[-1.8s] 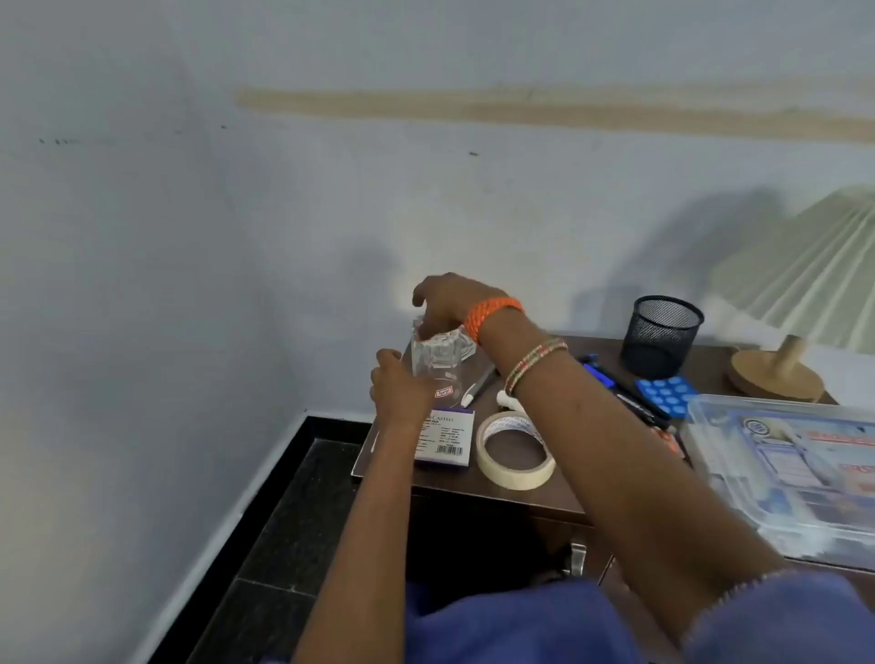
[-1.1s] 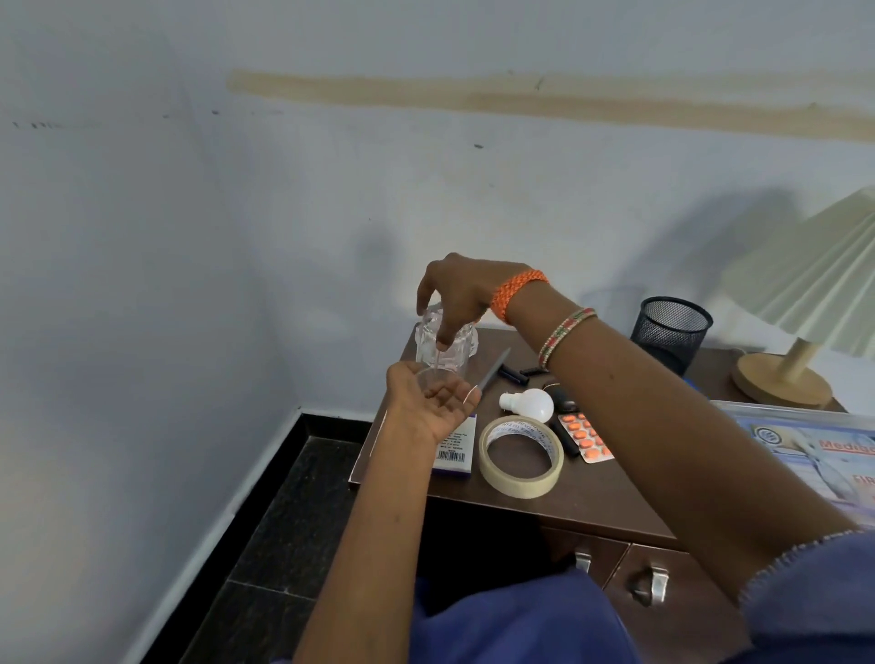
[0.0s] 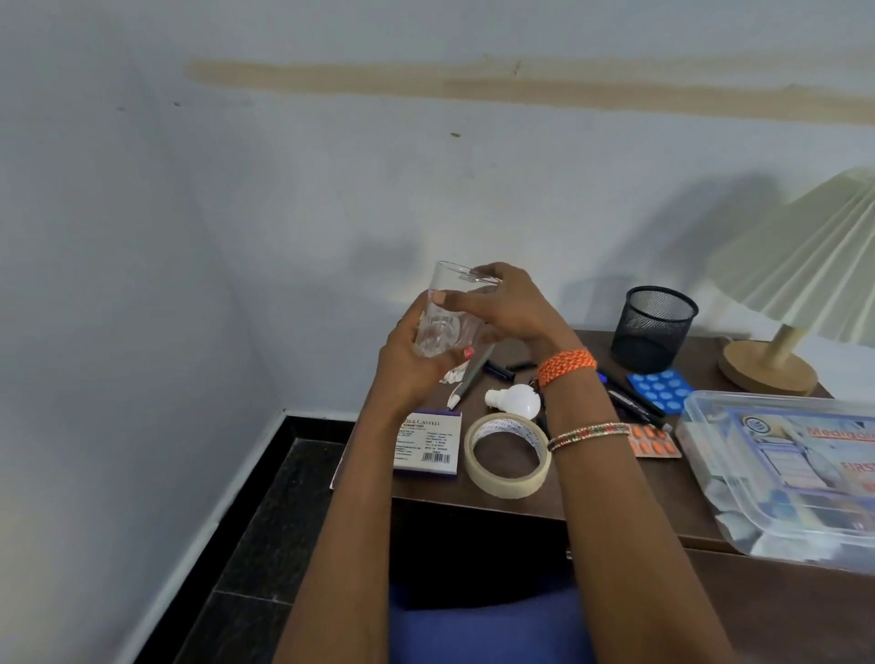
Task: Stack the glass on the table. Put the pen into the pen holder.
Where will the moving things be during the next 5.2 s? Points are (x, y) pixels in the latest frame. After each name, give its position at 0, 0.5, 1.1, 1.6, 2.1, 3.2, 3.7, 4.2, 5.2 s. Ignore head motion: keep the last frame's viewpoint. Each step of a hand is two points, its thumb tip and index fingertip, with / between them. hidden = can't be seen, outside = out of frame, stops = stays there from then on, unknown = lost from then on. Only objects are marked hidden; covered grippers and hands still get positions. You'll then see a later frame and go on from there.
clear drinking glass: (451, 309) (437, 272) (425, 302) (421, 306) (429, 302) stops
black mesh pen holder: (652, 329) (652, 329) (652, 329) (652, 329) (652, 329) (656, 312) (597, 262) (521, 294) (514, 324)
gray and white pen: (470, 375) (470, 375) (470, 375) (470, 375) (470, 375) (470, 375) (470, 375) (480, 368) (476, 301)
left hand: (474, 342)/(440, 289) (409, 346)/(407, 319) (400, 345)/(396, 330) (400, 344)/(404, 325) (412, 310)/(421, 302) (545, 352)/(569, 342) (476, 341)/(495, 338) (470, 380)/(454, 368) (471, 321)/(478, 314)
right hand: (436, 295)/(467, 278) (423, 254)/(465, 243) (402, 290)/(442, 260) (400, 300)/(439, 267) (464, 256)/(470, 239) (643, 338)/(657, 320) (592, 293)/(596, 287) (525, 314)/(526, 307) (512, 282)/(501, 251)

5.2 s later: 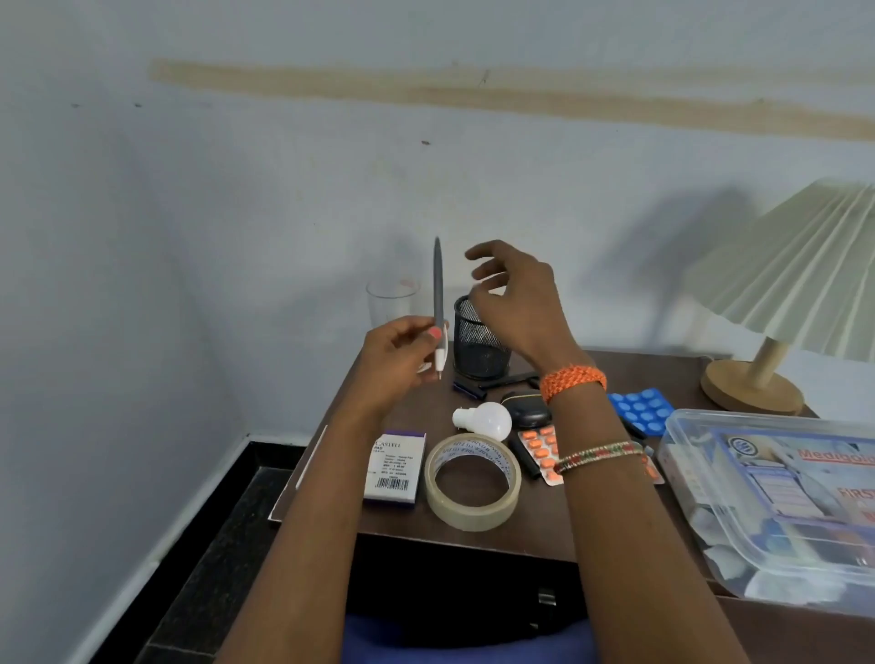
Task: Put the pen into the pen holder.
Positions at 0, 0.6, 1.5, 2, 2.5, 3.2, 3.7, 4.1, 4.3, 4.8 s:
gray and white pen: (439, 307) (463, 305) (462, 329) (475, 355) (513, 269) (489, 314) (491, 316) (498, 321) stops
left hand: (435, 331)/(444, 323) (445, 325)/(462, 326) (449, 346)/(463, 342) (448, 367)/(458, 352) (428, 348)/(436, 321) (439, 350)/(457, 335) (435, 351)/(453, 337) (440, 346)/(462, 333) (452, 354)/(479, 344) (443, 366)/(468, 362)
right hand: (479, 288)/(468, 255) (432, 375)/(480, 267) (426, 395)/(467, 284) (497, 320)/(509, 306) (538, 240)/(536, 235) (520, 286)/(514, 289) (532, 318)/(528, 284) (569, 288)/(551, 270) (588, 326)/(566, 317) (537, 370)/(522, 361)

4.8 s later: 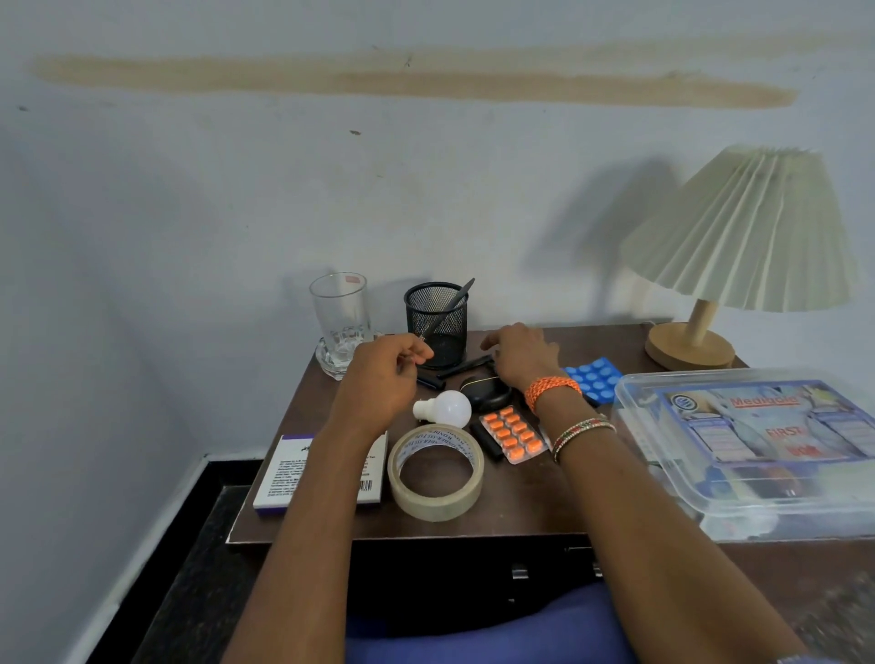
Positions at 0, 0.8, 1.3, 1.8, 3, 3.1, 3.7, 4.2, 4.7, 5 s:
dark pen with blue tip: (466, 366) (453, 329) (453, 312) (426, 321) (376, 334) (386, 335) (417, 328) (425, 327) (447, 328) (435, 325)
dark navy pen cap: (429, 382) (429, 382) (429, 382) (429, 382) (436, 306) (445, 286) (482, 278) (450, 298) (464, 311) (459, 308)
left hand: (401, 358)/(427, 352) (424, 341)/(427, 314) (443, 326)/(432, 313) (425, 340)/(432, 342) (376, 353)/(377, 349) (381, 354)/(388, 351) (403, 346)/(418, 331) (415, 342)/(433, 335) (427, 338)/(439, 351) (408, 335)/(419, 338)
right hand: (498, 351)/(482, 344) (490, 327)/(480, 323) (457, 319)/(454, 301) (460, 302)/(458, 288) (430, 309)/(442, 288) (440, 287)/(448, 269) (492, 266)/(501, 265) (465, 273)/(465, 293) (486, 281)/(495, 306) (475, 292)/(479, 311)

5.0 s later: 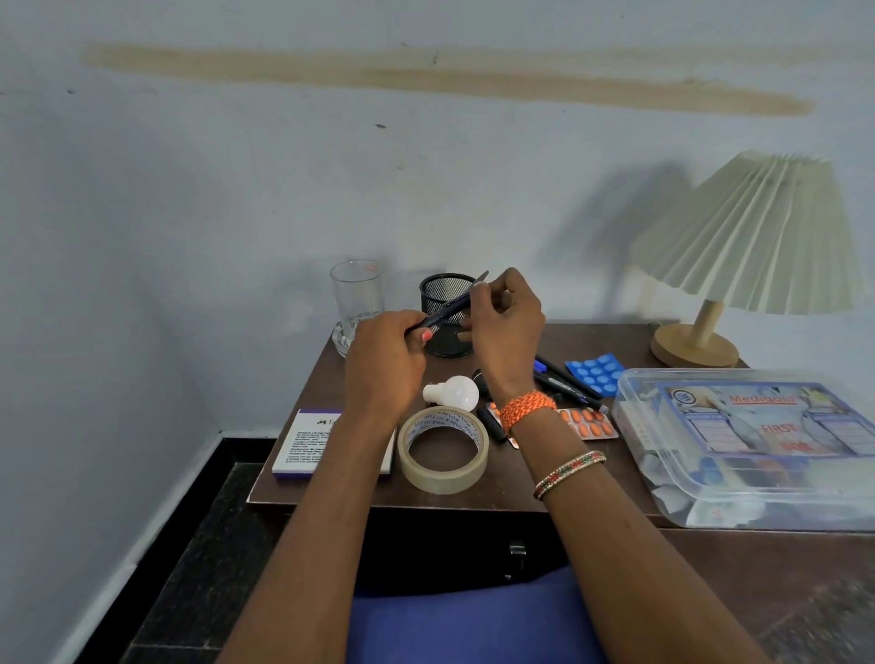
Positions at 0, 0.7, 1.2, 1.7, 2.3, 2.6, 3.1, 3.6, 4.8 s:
dark pen with blue tip: (444, 312) (498, 265) (464, 297) (452, 298) stops
dark navy pen cap: (468, 298) (537, 253) (488, 275) (470, 274) stops
slim black pen: hidden hidden hidden hidden (524, 374) (524, 374) (524, 374) (523, 370) (522, 336)
left hand: (419, 322)/(429, 326) (380, 326)/(389, 328) (385, 315)/(392, 321) (396, 312)/(404, 323) (402, 314)/(410, 323) (438, 320)/(446, 318) (471, 342)/(484, 344) (470, 346)/(483, 351) (472, 347)/(482, 351)
right hand: (483, 285)/(486, 302) (553, 242)/(558, 245) (500, 260)/(500, 258) (494, 277)/(483, 262) (517, 276)/(499, 248) (569, 261)/(544, 250) (554, 352)/(549, 351) (545, 374)/(557, 357) (532, 360)/(549, 358)

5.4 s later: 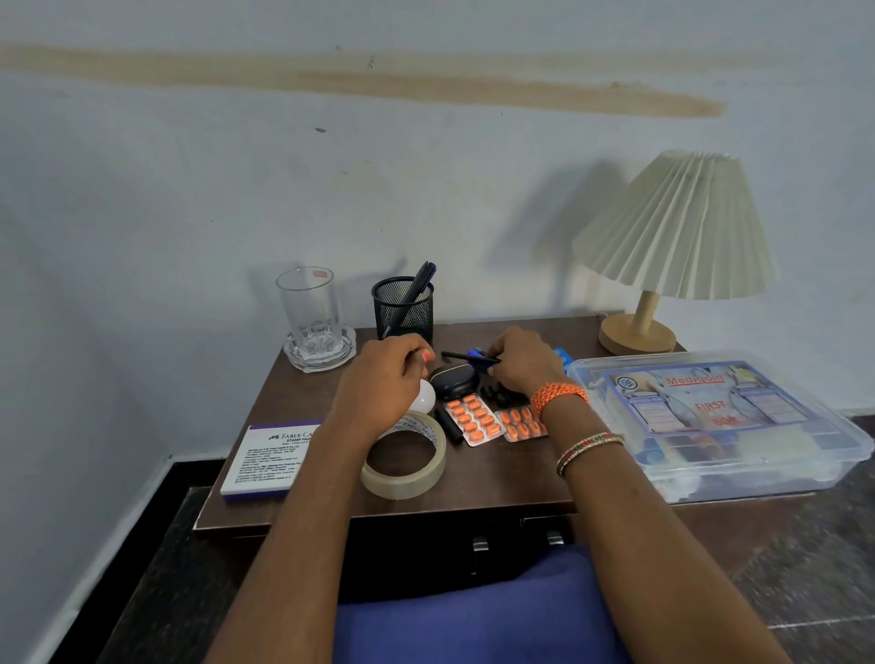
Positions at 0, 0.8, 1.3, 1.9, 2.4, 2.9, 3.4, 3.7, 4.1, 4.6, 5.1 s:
slim black pen: (472, 357) (460, 340) (449, 334) (450, 338) (452, 337) (439, 308) (428, 307) (429, 308) (438, 315) (432, 310) (437, 318)
black pen cap: hidden hidden hidden hidden hidden (499, 258) (472, 278) (481, 276) (467, 289) (448, 294) (448, 306)
left hand: (422, 350)/(435, 353) (443, 351)/(450, 344) (430, 343)/(423, 361) (431, 347)/(421, 368) (431, 348)/(423, 368) (415, 323)/(423, 336) (403, 323)/(414, 326) (405, 326)/(413, 331) (414, 330)/(423, 333) (406, 327)/(413, 351) (408, 340)/(418, 356)
right hand: (494, 366)/(491, 352) (489, 331)/(489, 325) (508, 348)/(509, 347) (514, 358)/(519, 347) (503, 348)/(517, 343) (511, 243)/(511, 253) (490, 260)/(495, 269) (497, 259)/(502, 269) (479, 270)/(482, 279) (460, 274)/(464, 285) (452, 280)/(471, 298)

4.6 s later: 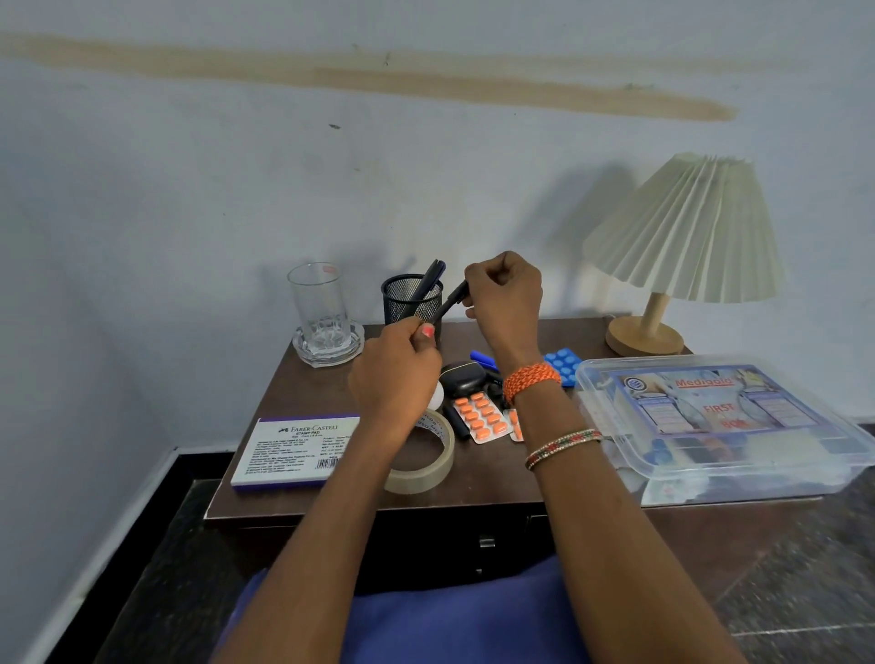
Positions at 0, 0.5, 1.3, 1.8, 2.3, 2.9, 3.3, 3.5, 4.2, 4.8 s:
slim black pen: (444, 307) (455, 314) (440, 281) (423, 302) (432, 293) stops
black pen cap: (461, 292) (462, 303) (475, 259) (442, 264) (446, 271) stops
black pen with light blue tip: (526, 354) (526, 354) (526, 354) (526, 354) (526, 354) (514, 354) (488, 314) (456, 331) (430, 326) (428, 310)
bright blue pen cap: (483, 360) (483, 360) (483, 360) (483, 360) (483, 360) (483, 360) (483, 360) (483, 360) (478, 352) (498, 276)
left hand: (418, 323)/(424, 347) (420, 336)/(429, 352) (382, 316)/(366, 287) (361, 313)/(359, 302) (398, 328)/(405, 319) (441, 353)/(450, 348) (446, 337)/(450, 323) (433, 352)/(435, 366) (403, 348)/(408, 349) (399, 335)/(407, 331)
right hand: (472, 272)/(475, 283) (464, 277)/(483, 296) (490, 246)/(503, 244) (450, 259)/(448, 257) (530, 284)/(515, 275) (521, 354)/(528, 346) (467, 310)/(464, 326) (452, 323)/(451, 333) (482, 351)/(492, 342) (506, 266)/(503, 257)

